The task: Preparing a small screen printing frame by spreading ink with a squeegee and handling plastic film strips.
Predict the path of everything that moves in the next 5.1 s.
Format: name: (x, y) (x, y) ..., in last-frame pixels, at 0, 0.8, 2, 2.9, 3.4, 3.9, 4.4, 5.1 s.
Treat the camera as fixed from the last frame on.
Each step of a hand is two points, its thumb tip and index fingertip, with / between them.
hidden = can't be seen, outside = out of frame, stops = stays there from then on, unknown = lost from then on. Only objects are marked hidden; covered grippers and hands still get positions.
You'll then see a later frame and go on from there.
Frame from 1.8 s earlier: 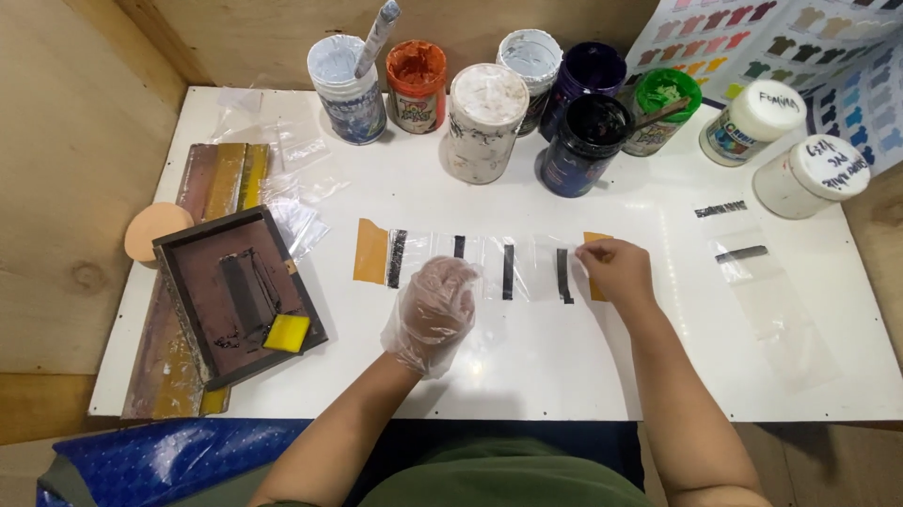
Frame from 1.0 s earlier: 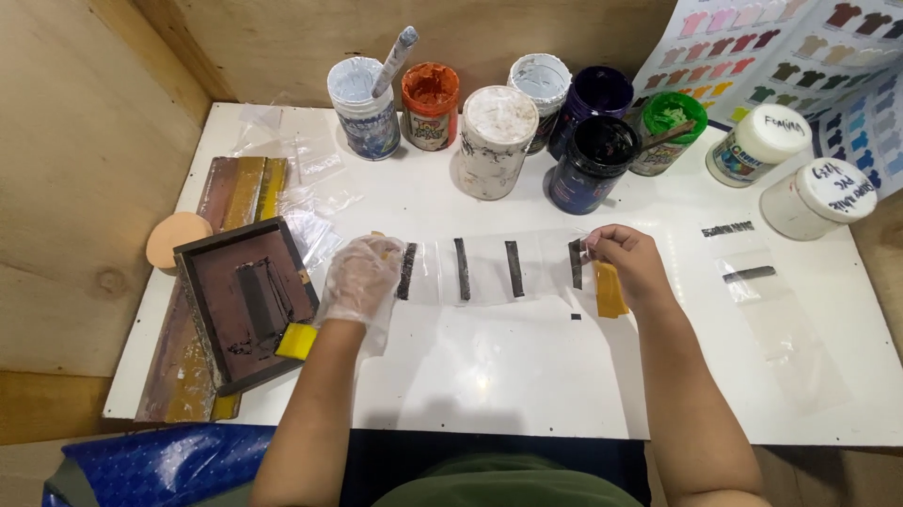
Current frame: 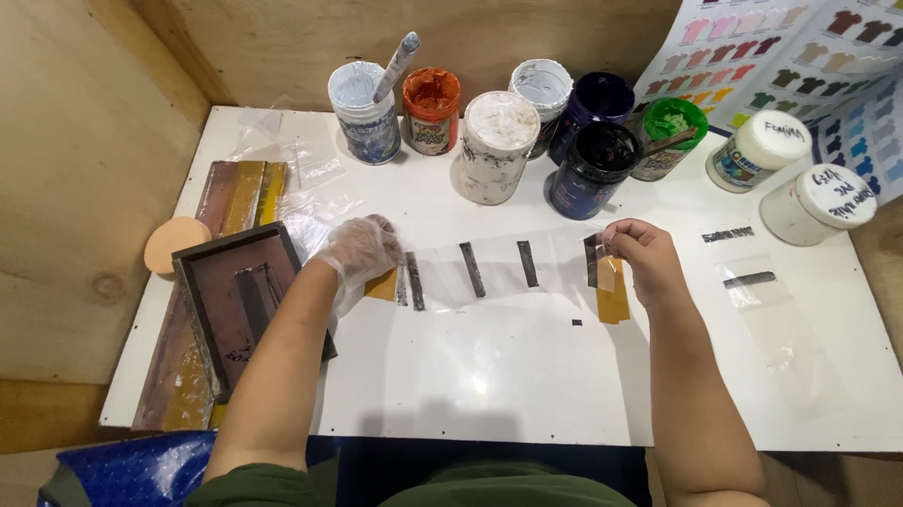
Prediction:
clear plastic strip with four black bars: (499, 268) (523, 266) (707, 259) (811, 346) (864, 335) (758, 299) (764, 305) (757, 309)
left hand: (405, 255)/(406, 250) (454, 230)/(450, 231) (603, 283)/(619, 216) (702, 346)/(700, 355) (775, 380)/(778, 388) (766, 362)/(772, 373) (791, 381)/(795, 390) (787, 384)/(784, 395)
right hand: (609, 236)/(601, 235) (616, 228)/(612, 227) (866, 221)/(857, 213) outside outside (753, 209)/(747, 203) (740, 219)/(733, 213) (741, 227)/(733, 218)

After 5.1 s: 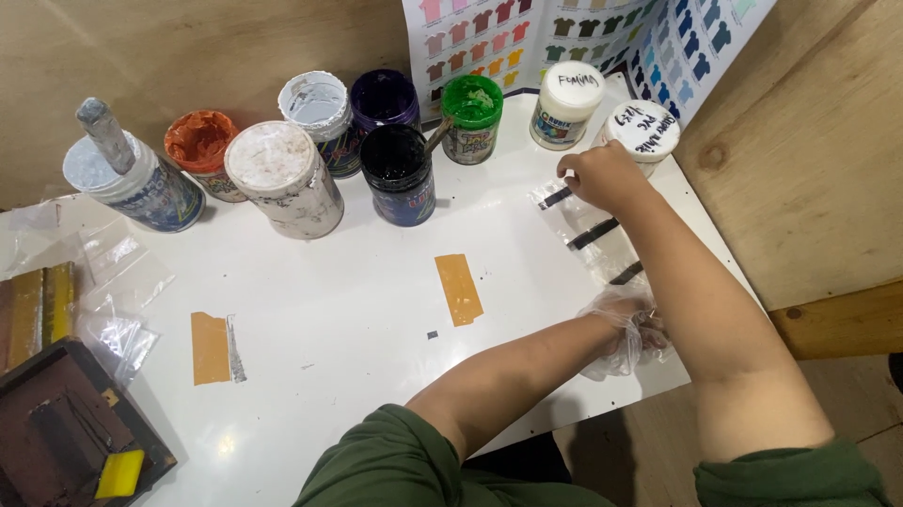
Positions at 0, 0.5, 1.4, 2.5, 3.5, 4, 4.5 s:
blank clear plastic strip: hidden hidden hidden (125, 275) (117, 281) (389, 287) (471, 316)
left hand: (662, 310)/(666, 319) (666, 316)/(672, 357) (287, 340)/(294, 335) (133, 280)/(136, 283) (84, 288)/(89, 284) (236, 367)/(211, 295) (387, 453)/(406, 458)
right hand: (572, 180)/(564, 174) (643, 189)/(635, 179) (351, 264)/(335, 262) (189, 270)/(193, 270) (182, 208)/(177, 217) (351, 229)/(364, 257) (445, 206)/(439, 228)

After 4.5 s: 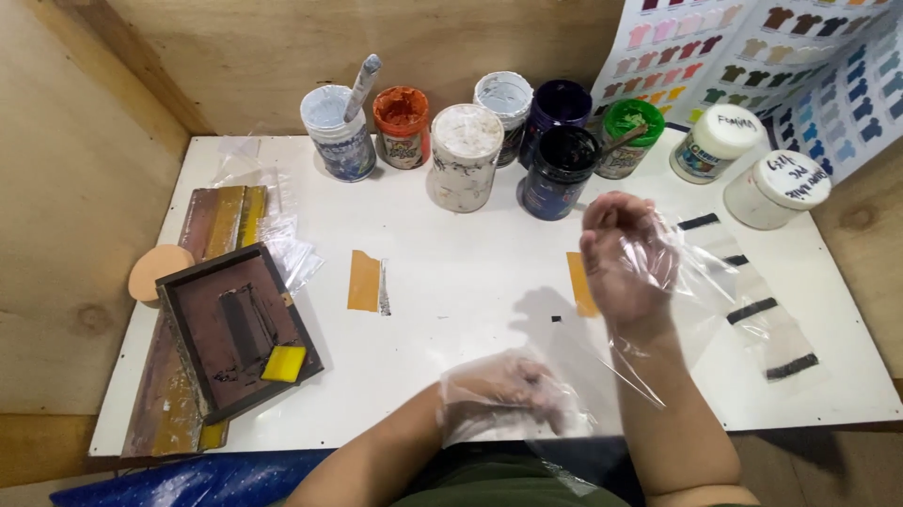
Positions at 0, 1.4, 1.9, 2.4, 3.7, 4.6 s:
blank clear plastic strip: (652, 303) (483, 316) (493, 324) (488, 324) (527, 298) (503, 303)
left hand: (548, 405)/(558, 416) (392, 283)/(382, 283) (483, 344)/(480, 346) (476, 321)/(477, 329) (438, 332)/(429, 344) (446, 328)/(439, 327)
right hand: (647, 204)/(644, 220) (590, 295)/(593, 263) (489, 318)/(498, 294) (517, 316)/(512, 297) (648, 245)/(643, 241) (598, 269)/(582, 279)

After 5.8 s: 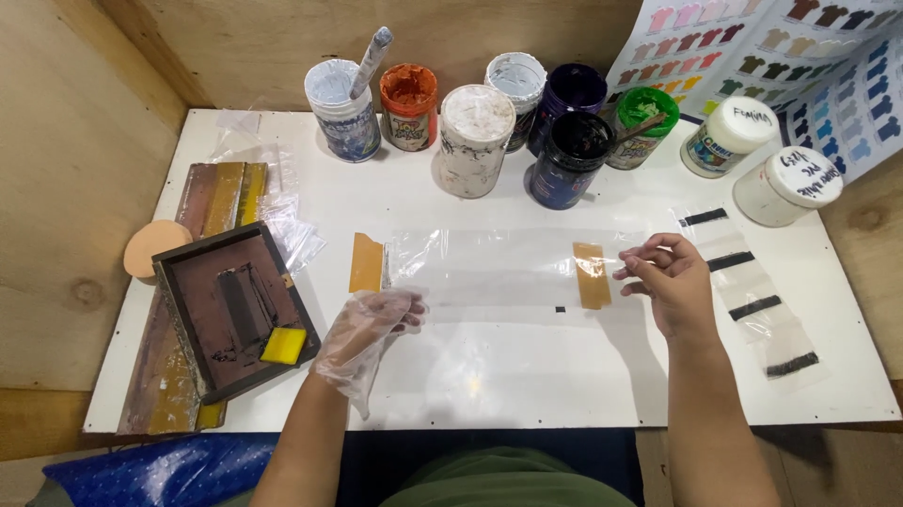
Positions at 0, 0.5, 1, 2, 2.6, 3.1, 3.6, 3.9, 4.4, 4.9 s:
blank clear plastic strip: (505, 268) (531, 296) (507, 294) (483, 295) (485, 294) (476, 290) (460, 328) (475, 290) (481, 270) (475, 273)
left hand: (414, 296)/(423, 297) (449, 312)/(449, 308) (418, 321)/(422, 319) (398, 282)/(402, 292) (395, 279)/(407, 286) (396, 268)/(406, 272) (420, 302)/(427, 310) (395, 281)/(402, 285) (403, 262)/(398, 263) (413, 261)/(410, 267)
right hand: (627, 263)/(642, 245) (629, 255)/(648, 225) (619, 264)/(617, 259) (571, 286)/(563, 284) (582, 257)/(568, 255) (547, 270)/(545, 261) (507, 322)/(510, 318) (558, 282)/(556, 280) (565, 263)/(568, 261) (531, 264)/(529, 259)

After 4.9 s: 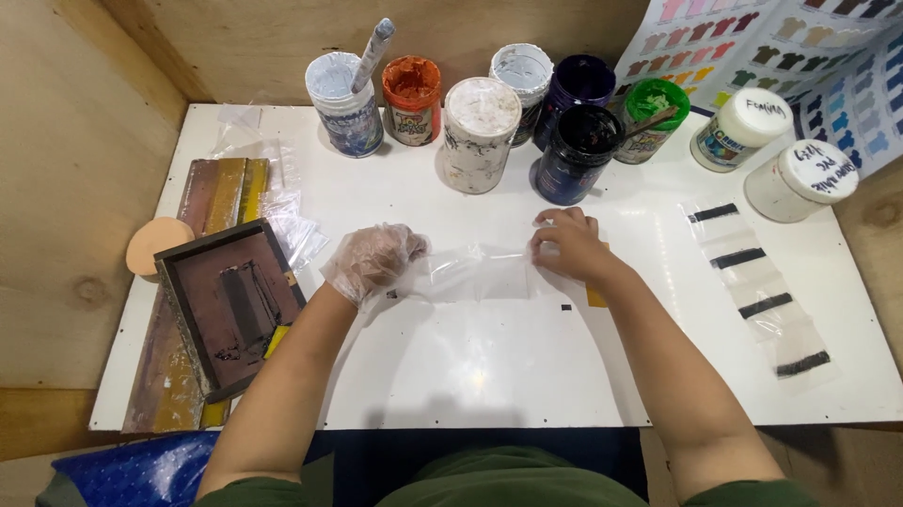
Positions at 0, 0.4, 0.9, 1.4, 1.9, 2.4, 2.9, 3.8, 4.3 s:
blank clear plastic strip: (477, 270) (492, 290) (483, 280) stops
left hand: (414, 258)/(411, 264) (414, 261)/(432, 263) (419, 254)/(418, 249) (420, 273)/(410, 264) (461, 348)/(426, 296) (456, 323)/(415, 271) (391, 255)/(389, 254) (427, 265)/(434, 242) (396, 248)/(390, 236)
right hand: (535, 260)/(533, 255) (570, 278)/(570, 252) (579, 270)/(578, 247) (586, 266)/(593, 243) (534, 324)/(554, 277) (566, 278)/(568, 257) (571, 253)/(570, 249) (578, 246)/(575, 242) (581, 249)/(577, 246)

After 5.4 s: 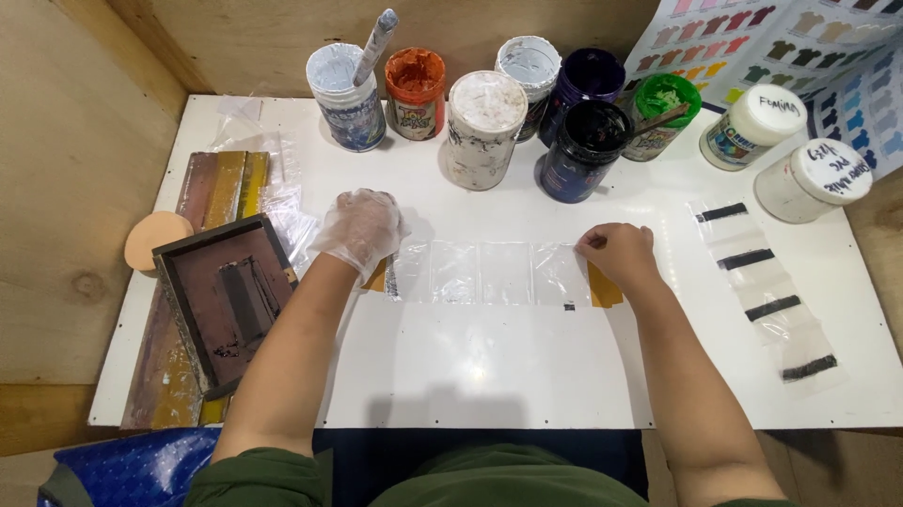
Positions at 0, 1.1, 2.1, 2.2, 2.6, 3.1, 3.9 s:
left hand: (395, 227)/(388, 224) (458, 286)/(442, 259) (491, 301)/(455, 253) (483, 296)/(442, 251) (447, 307)/(404, 260) (479, 335)/(437, 281) (188, 349)/(205, 328)
right hand: (583, 247)/(584, 244) (518, 294)/(530, 251) (482, 282)/(497, 246) (492, 280)/(509, 244) (556, 278)/(576, 247) (590, 325)/(575, 314) (523, 231)/(478, 222)

